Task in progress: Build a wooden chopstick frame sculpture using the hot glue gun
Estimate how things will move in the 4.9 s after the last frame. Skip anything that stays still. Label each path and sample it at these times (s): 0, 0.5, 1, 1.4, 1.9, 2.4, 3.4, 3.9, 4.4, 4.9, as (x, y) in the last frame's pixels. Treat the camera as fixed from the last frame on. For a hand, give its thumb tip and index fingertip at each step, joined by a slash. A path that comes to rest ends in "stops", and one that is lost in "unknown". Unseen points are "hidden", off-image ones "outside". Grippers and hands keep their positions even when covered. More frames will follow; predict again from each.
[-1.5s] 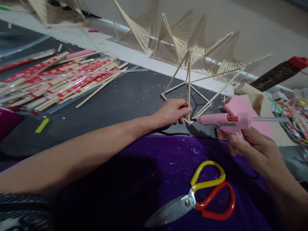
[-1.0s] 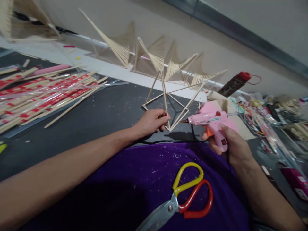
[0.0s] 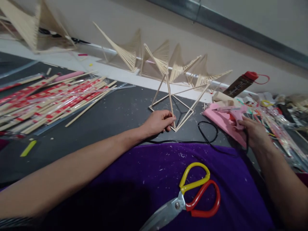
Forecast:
pink hot glue gun: (235, 115) (228, 119) stops
right hand: (236, 122)/(235, 118) (187, 129)/(183, 126) (180, 128)/(177, 129) (180, 128)/(178, 128) (180, 128)/(178, 128) (180, 128)/(178, 128) (178, 133)/(181, 129) stops

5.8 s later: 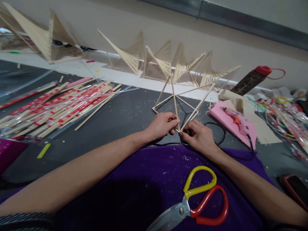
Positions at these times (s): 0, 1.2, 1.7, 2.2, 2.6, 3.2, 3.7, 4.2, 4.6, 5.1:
left hand: (180, 122)/(179, 125) (170, 125)/(171, 124) (172, 125)/(169, 125) (172, 124)/(169, 124) (169, 122)/(169, 123) (168, 123)/(167, 126) (161, 119)/(162, 120) (154, 118)/(156, 117) (154, 122)/(156, 119) (158, 122)/(158, 120)
right hand: (182, 133)/(183, 132) (190, 126)/(185, 125) (189, 126)/(185, 125) (190, 125)/(185, 124) (190, 124)/(185, 123) (188, 126)/(184, 125) (180, 128)/(178, 128) (171, 122)/(171, 124) (170, 121)/(170, 122) (169, 122)/(169, 123)

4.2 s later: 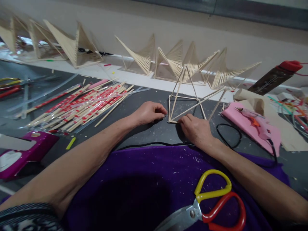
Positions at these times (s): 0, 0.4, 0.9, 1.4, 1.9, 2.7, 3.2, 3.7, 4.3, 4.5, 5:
left hand: (165, 117)/(167, 116) (165, 121)/(166, 118) (168, 121)/(168, 120) (169, 121)/(167, 120) (169, 120)/(167, 119) (166, 114)/(166, 116) (169, 120)/(166, 124) (169, 120)/(165, 125) (167, 119)/(165, 126) (167, 120)/(165, 125) (164, 123)/(164, 123)

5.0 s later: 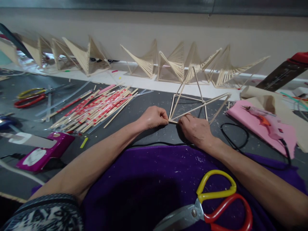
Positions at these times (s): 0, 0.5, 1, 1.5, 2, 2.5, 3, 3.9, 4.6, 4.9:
open wooden chopstick frame: (195, 98) (196, 99) (197, 99) (195, 100) (198, 100) (196, 100) (196, 101) (200, 104) (200, 104) (196, 104)
left hand: (167, 123)/(166, 123) (166, 121)/(166, 122) (165, 117)/(164, 119) (166, 119)/(165, 122) (168, 120)/(166, 122) (168, 120)/(167, 123) (166, 121)/(166, 123) (166, 123)/(167, 122) (171, 115)/(175, 117) (173, 121)/(175, 121)
right hand: (183, 123)/(183, 123) (183, 122)/(183, 123) (183, 122)/(183, 123) (184, 123)/(183, 123) (187, 123)/(186, 124) (190, 125)/(191, 128) (185, 129)/(187, 131) (187, 129)/(188, 131) (190, 129)/(190, 131) (194, 130)/(194, 132)

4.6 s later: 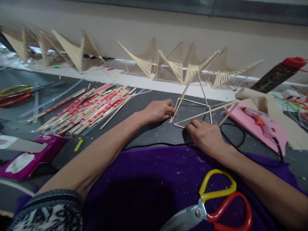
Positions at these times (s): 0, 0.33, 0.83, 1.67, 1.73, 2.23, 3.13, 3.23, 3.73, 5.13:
pink hot glue gun: (261, 120) (261, 120) (261, 120) (263, 120) (265, 122) (301, 114) (220, 140) (216, 139) (214, 135) (210, 134)
open wooden chopstick frame: (200, 105) (196, 104) (191, 102) (188, 100) stops
left hand: (171, 116)/(175, 117) (173, 121)/(175, 121) (178, 124)/(176, 124) (175, 122)/(176, 122) (175, 122)/(175, 123) (175, 122)/(176, 123) (175, 123)/(175, 125) stops
right hand: (191, 130)/(190, 132) (194, 130)/(194, 132) (200, 126)/(198, 126) (265, 128)/(271, 134) (264, 129)/(270, 135) (304, 129)/(279, 133) (223, 152)/(211, 159) (219, 150)/(210, 157) (215, 145)/(213, 152) (210, 147)/(214, 155)

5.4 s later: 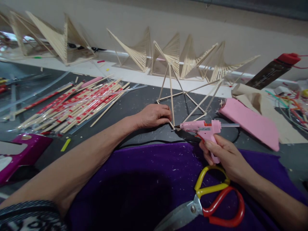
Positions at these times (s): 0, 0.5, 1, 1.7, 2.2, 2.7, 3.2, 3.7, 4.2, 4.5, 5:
pink hot glue gun: (206, 131) (255, 114) (284, 111) (261, 115) (259, 118) stops
right hand: (205, 143)/(208, 152) (263, 125)/(241, 126) (287, 114)/(280, 118) (269, 118)/(261, 118) (257, 122)/(256, 116) (186, 127)/(181, 125) (185, 126)/(179, 125) (184, 125)/(177, 126) unknown

